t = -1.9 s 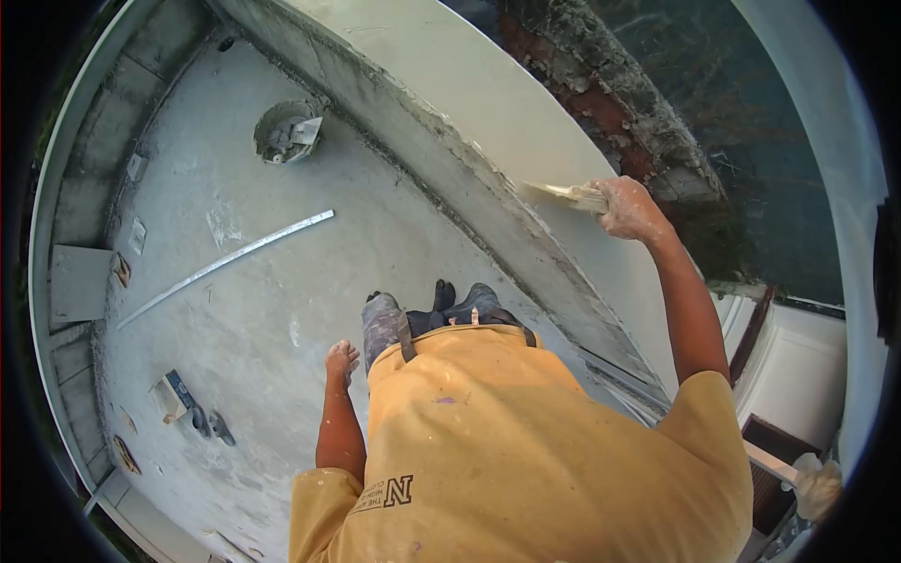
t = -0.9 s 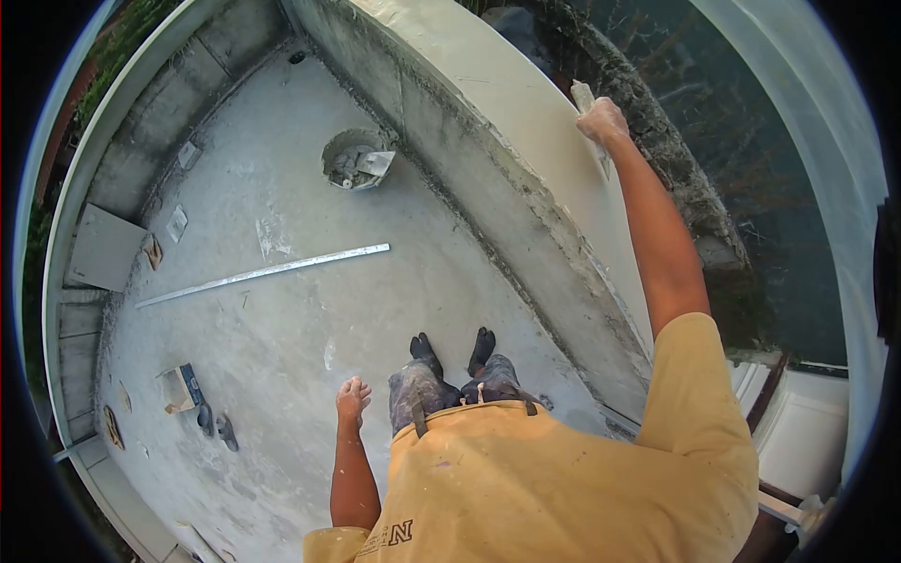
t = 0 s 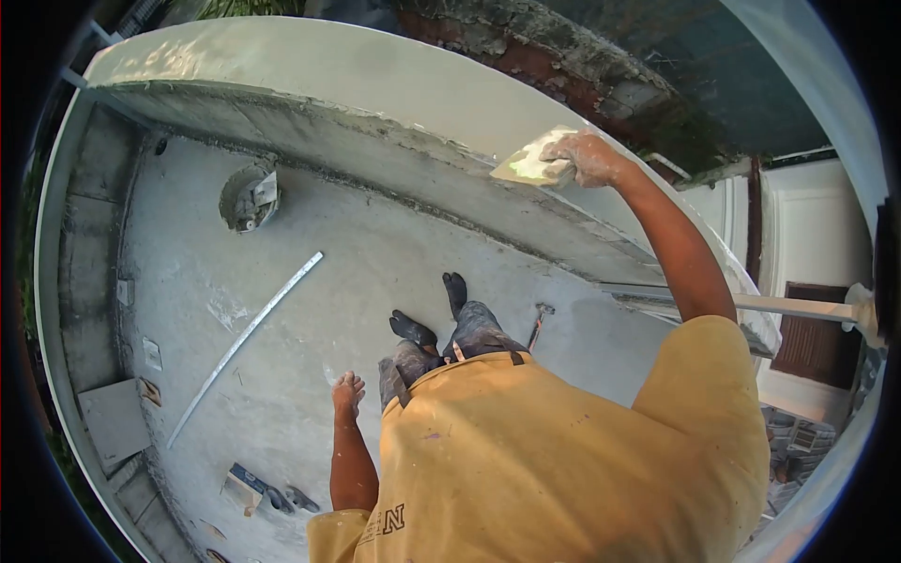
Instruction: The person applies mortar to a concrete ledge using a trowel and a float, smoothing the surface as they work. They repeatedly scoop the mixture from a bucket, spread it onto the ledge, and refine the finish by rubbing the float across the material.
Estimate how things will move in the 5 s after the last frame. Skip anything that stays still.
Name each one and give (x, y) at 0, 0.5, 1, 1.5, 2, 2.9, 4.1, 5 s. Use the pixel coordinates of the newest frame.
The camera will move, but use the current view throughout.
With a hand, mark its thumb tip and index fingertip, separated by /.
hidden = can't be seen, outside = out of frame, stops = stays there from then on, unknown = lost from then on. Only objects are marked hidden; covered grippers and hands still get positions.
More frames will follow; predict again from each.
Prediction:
green mortar-stained plastering float: (539, 160) (578, 218) (562, 156) (530, 157) (539, 157) (726, 270) (726, 256) (664, 202)
left hand: (350, 370)/(351, 372) (349, 342)/(349, 341) (381, 349)/(379, 348) (376, 368)/(376, 369) (363, 357)/(360, 356) (466, 277)/(455, 276) (553, 200)/(537, 197) (507, 193)/(499, 190)
right hand: (578, 167)/(545, 157) (600, 242)/(599, 221) (574, 185)/(573, 171) (548, 185)/(547, 169) (578, 162)/(553, 150) (724, 265)/(726, 263) (721, 246)/(719, 246) (665, 209)/(665, 199)

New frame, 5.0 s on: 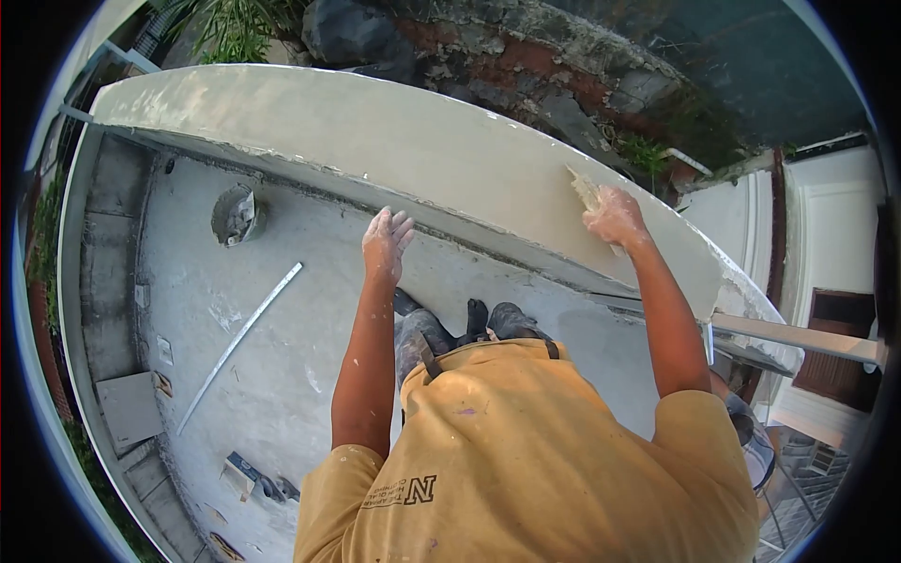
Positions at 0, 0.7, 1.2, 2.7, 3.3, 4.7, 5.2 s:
green mortar-stained plastering float: (594, 204) (468, 150) (405, 138) (703, 221) (525, 107) (582, 136) (316, 48)
left hand: (384, 212)/(389, 208) (338, 190)/(344, 189) (332, 194)/(339, 191) (399, 268)/(401, 263) (331, 279)/(337, 276) (363, 218)/(367, 214) (293, 206)/(304, 206)
right hand: (593, 214)/(599, 200) (484, 167)/(480, 144) (406, 154)/(404, 139) (690, 230)/(688, 218) (510, 118)/(507, 111) (577, 152)/(566, 136) (306, 58)/(308, 56)

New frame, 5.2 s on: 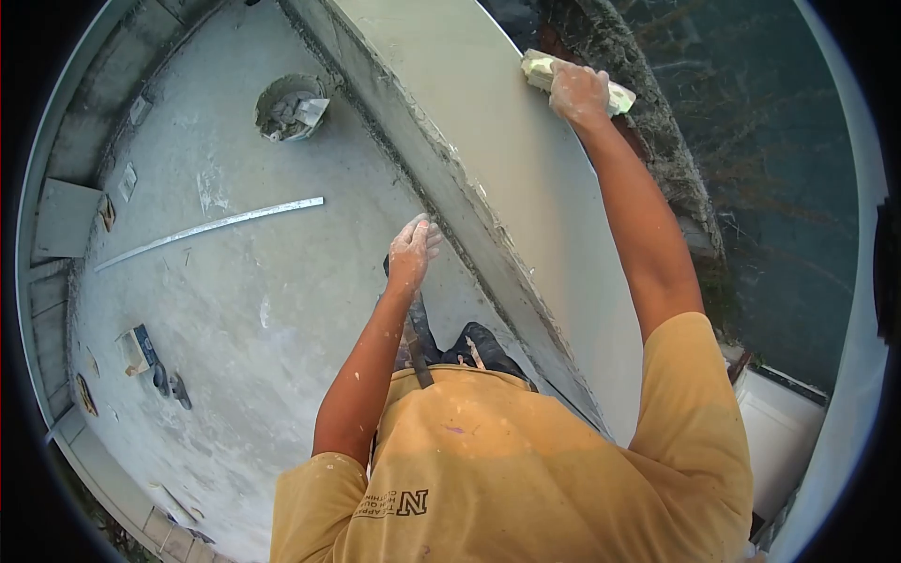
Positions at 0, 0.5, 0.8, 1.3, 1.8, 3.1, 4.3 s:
green mortar-stained plastering float: (577, 83) (665, 291) (681, 415) (653, 395) (657, 454) (635, 325) (465, 42)
left hand: (424, 220)/(423, 215) (460, 259)/(457, 249) (521, 330)/(513, 314) (529, 338)/(520, 319) (501, 346)/(492, 328) (376, 304)/(377, 293) (218, 196)/(228, 196)
right hand: (561, 81)/(558, 76) (656, 299)/(655, 283) (675, 426)/(683, 413) (652, 397)/(657, 389) (660, 448)/(662, 446) (637, 317)/(643, 311) (500, 53)/(479, 40)

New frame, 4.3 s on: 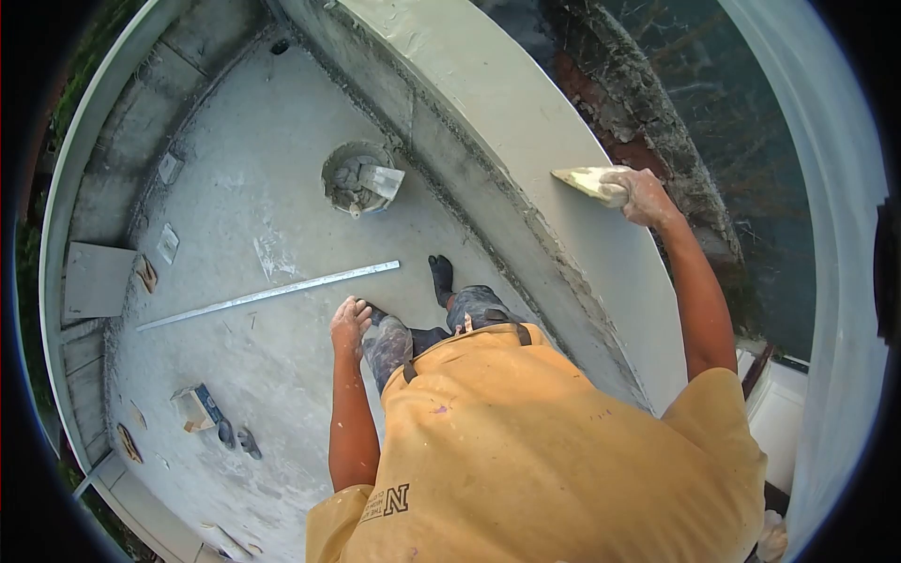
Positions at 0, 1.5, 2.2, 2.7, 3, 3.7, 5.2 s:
green mortar-stained plastering float: (594, 184) (193, 128) (263, 160) (305, 170) (303, 175) (304, 164) (389, 49)
wooden-handled mortar trowel: (355, 201) (355, 201) (352, 196) (328, 188) (353, 187) (332, 189) (357, 178)
left hand: (352, 302)/(354, 297) (174, 152)/(188, 147) (251, 143)/(262, 152) (298, 150)/(308, 160) (299, 152)/(306, 169) (298, 143)/(306, 157) (226, 28)/(238, 36)
right hand: (623, 201)/(605, 184) (187, 148)/(196, 144) (347, 208)/(358, 201) (318, 218)/(333, 208) (345, 204)/(357, 202) (322, 222)/(334, 214) (378, 52)/(402, 56)

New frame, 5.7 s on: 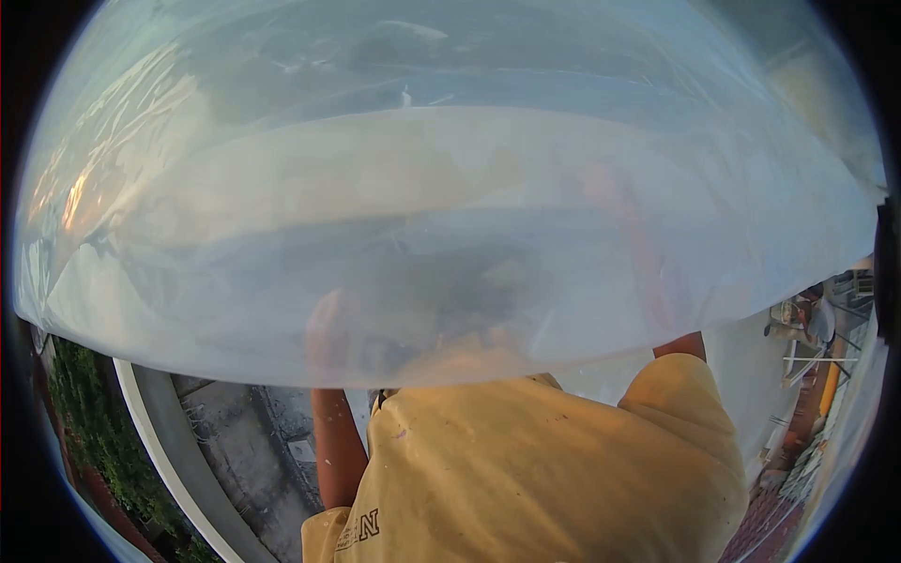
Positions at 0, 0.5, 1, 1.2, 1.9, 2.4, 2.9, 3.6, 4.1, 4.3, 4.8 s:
green mortar-stained plastering float: (575, 197) (531, 169) (490, 145) (544, 146) (453, 201) (501, 226) (411, 224) (294, 227) (255, 210) (282, 215) (255, 202)
left hand: (345, 313)/(336, 294) (299, 312)/(306, 305) (267, 350)/(275, 343) (269, 360)/(276, 354) (267, 348)/(275, 343) (289, 330)/(296, 325) (294, 344)/(302, 339) (264, 362)/(272, 356) (258, 356)/(266, 352) (247, 355)/(255, 351) (255, 372)/(263, 369)
right hand: (670, 251)/(673, 239) (603, 190)/(608, 176) (512, 161)/(514, 140) (521, 134)/(529, 118) (492, 215)/(472, 187) (521, 251)/(508, 222) (558, 157)/(570, 144) (316, 248)/(320, 225) (257, 219)/(269, 197) (282, 233)/(279, 212) (279, 183)/(259, 191)

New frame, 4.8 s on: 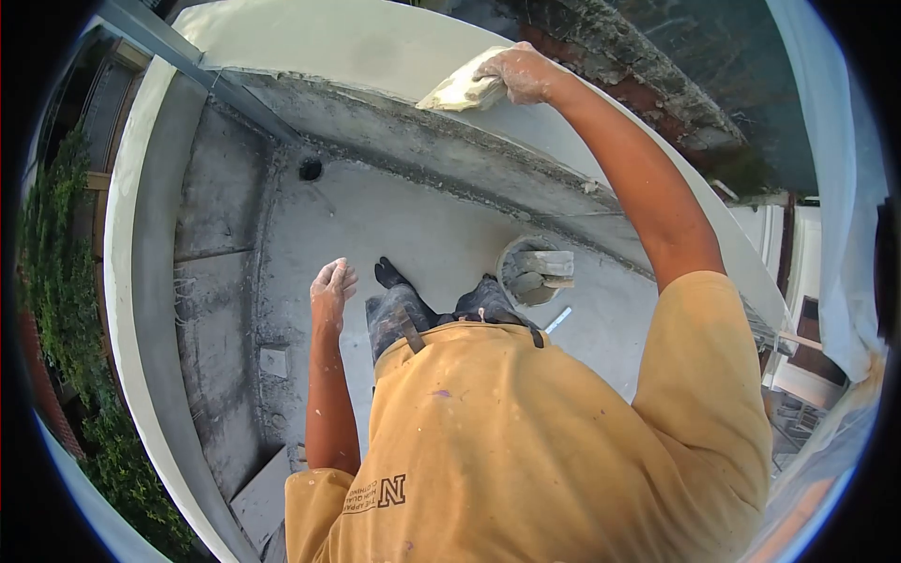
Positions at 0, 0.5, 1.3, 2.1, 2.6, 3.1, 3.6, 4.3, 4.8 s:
green mortar-stained plastering float: (467, 84) (635, 174) (707, 245) (726, 254) (682, 202) (629, 170) (670, 162) (477, 84) (382, 17)
left hand: (343, 263)/(345, 262) (449, 300)/(441, 295) (509, 285)/(497, 281) (468, 309)/(460, 306) (422, 291)/(419, 287) (356, 296)/(356, 294) (356, 269)/(357, 266) (323, 259)/(329, 260) (246, 272)/(254, 273)
right hand: (514, 86)/(479, 77) (664, 184)/(643, 176) (701, 267)/(711, 250) (723, 249)/(725, 251) (676, 193)/(682, 192) (613, 166)/(634, 167) (658, 162)/(676, 169) (452, 65)/(487, 67) (364, 19)/(395, 9)

